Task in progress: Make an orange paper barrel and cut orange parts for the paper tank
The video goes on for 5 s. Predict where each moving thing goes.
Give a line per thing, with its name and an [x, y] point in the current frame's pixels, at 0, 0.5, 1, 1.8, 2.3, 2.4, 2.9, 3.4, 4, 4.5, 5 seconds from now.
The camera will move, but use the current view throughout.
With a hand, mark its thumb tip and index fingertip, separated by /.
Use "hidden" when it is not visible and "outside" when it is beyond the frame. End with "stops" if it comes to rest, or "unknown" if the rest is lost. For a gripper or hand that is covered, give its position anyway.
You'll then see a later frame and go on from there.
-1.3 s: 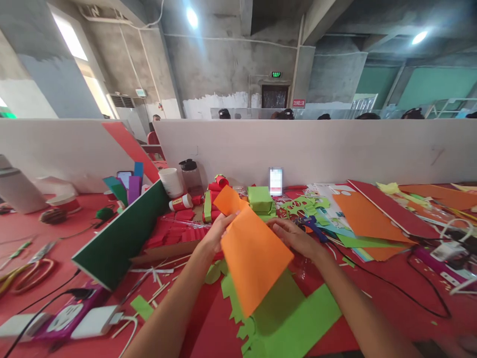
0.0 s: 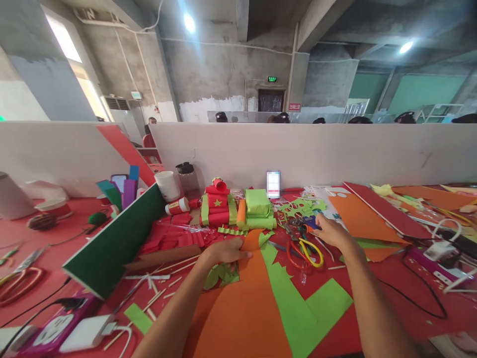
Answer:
orange paper sheet: [242, 303] [242, 305] [243, 305] [243, 301] [241, 303] [242, 303] [248, 300] [251, 302] stops
blue hot glue gun: [312, 223] [311, 200] [308, 206] stops
scissors with red and yellow handles: [300, 248] [300, 248] [300, 250] [320, 228] [338, 234] stops
blue-gray pen: [279, 246] [279, 246] [279, 246] [279, 246] [279, 238] [277, 240] [285, 223] [272, 238] hidden hidden [260, 224]
left hand: [255, 261]/[237, 262] [257, 261]/[239, 261] [256, 261]/[238, 263] [255, 257]/[236, 264] [254, 257]/[237, 264] [256, 259]/[237, 262] [261, 250]/[257, 246] [260, 254]/[255, 251] [252, 251]/[250, 250] [257, 256]/[253, 246] [256, 255]/[252, 245]
right hand: [317, 231]/[316, 227] [316, 206]/[316, 203] [293, 240]/[299, 231] [323, 230]/[320, 224] [283, 239]/[281, 234] [277, 245]/[275, 240] [276, 224]/[277, 226] [268, 247]/[266, 240] [274, 226]/[274, 232] [279, 231]/[271, 224] [263, 229]/[257, 230]

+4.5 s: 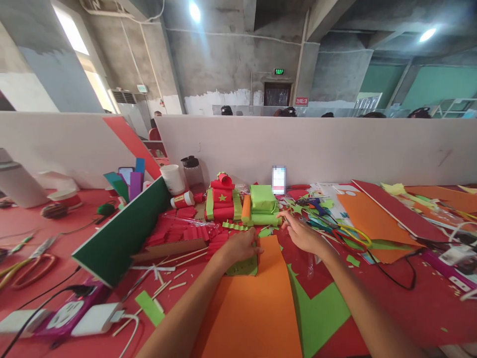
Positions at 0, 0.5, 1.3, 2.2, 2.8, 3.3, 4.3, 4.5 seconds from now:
blue-gray pen: hidden [273, 223] [265, 231] stops
right hand: [285, 228]/[276, 221] [269, 225]/[262, 226] [264, 239]/[263, 240] stops

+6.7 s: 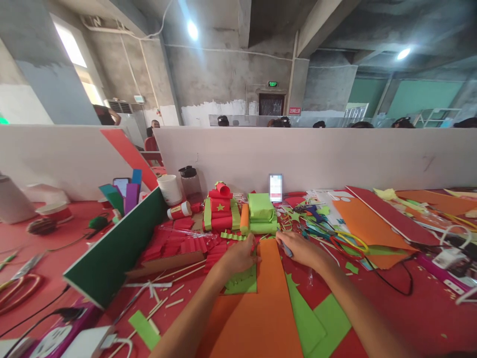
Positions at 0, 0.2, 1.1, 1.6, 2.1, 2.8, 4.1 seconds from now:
blue-gray pen: [287, 249] [289, 247] [293, 227] [288, 232] [281, 235] [287, 233] [286, 246]
left hand: [258, 261]/[254, 248] [258, 262]/[254, 249] [266, 242]/[266, 242] [266, 246]/[268, 247] [270, 246]/[269, 247] [257, 244]/[264, 237] unknown
right hand: [294, 252]/[283, 249] [296, 248]/[286, 245] [283, 225]/[275, 229] [275, 235]/[278, 238] [272, 238]/[276, 240] [288, 234]/[279, 233] [344, 236]/[337, 226]

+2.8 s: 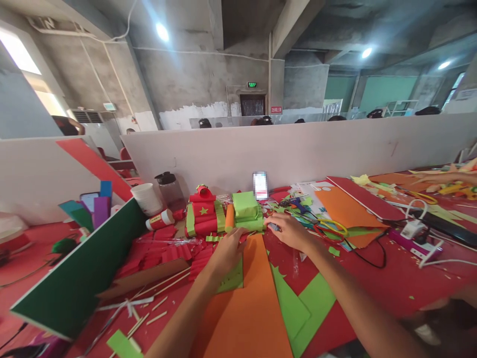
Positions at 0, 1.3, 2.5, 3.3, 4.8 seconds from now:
orange paper sheet: [247, 306] [247, 306] [249, 304] [270, 284] [298, 268]
scissors with red and yellow handles: [326, 226] [324, 220] [271, 231] [274, 232] [296, 212]
blue-gray pen: [274, 228] [274, 241] hidden hidden hidden
right hand: [272, 229]/[263, 229] [326, 223]/[319, 215] [260, 235]/[264, 230] [271, 247]/[267, 235] [290, 218]/[288, 206]

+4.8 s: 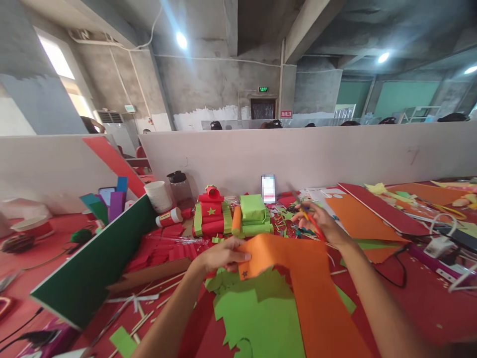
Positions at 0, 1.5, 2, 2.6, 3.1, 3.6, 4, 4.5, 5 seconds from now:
orange paper sheet: [307, 278] [261, 226] [262, 223] [261, 223] [260, 222] [259, 222] [259, 221] [258, 221] [256, 216]
scissors with red and yellow handles: [308, 219] hidden [267, 247] [265, 247] [264, 246] [263, 247] [263, 246] [264, 245] [269, 243]
left hand: [254, 258]/[243, 264] [244, 218]/[241, 218] [245, 218]/[239, 219] [243, 218]/[237, 221] [242, 218]/[236, 220] [241, 218]/[236, 220] [241, 217]/[237, 219] [242, 218]/[237, 216] [246, 221]/[247, 223]

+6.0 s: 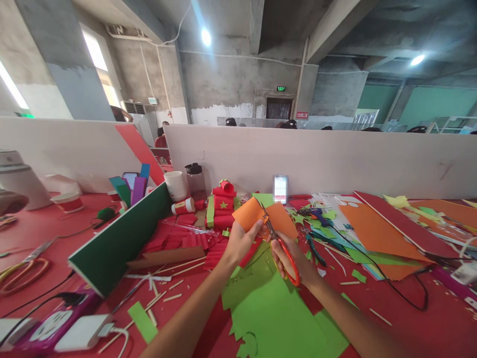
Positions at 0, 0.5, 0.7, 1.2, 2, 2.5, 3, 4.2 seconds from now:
left hand: [264, 221]/[263, 224] [260, 218]/[255, 216] [257, 216]/[251, 211] [258, 216]/[253, 211] [258, 219]/[253, 209] [257, 216]/[254, 215] [257, 217]/[252, 212] [256, 217]/[250, 214]
right hand: [271, 242]/[268, 248] [271, 243]/[271, 248] [271, 244]/[271, 248] [272, 243]/[269, 248] [271, 245]/[269, 250] [269, 246]/[270, 252] [272, 246]/[271, 251] [280, 249]/[274, 254]

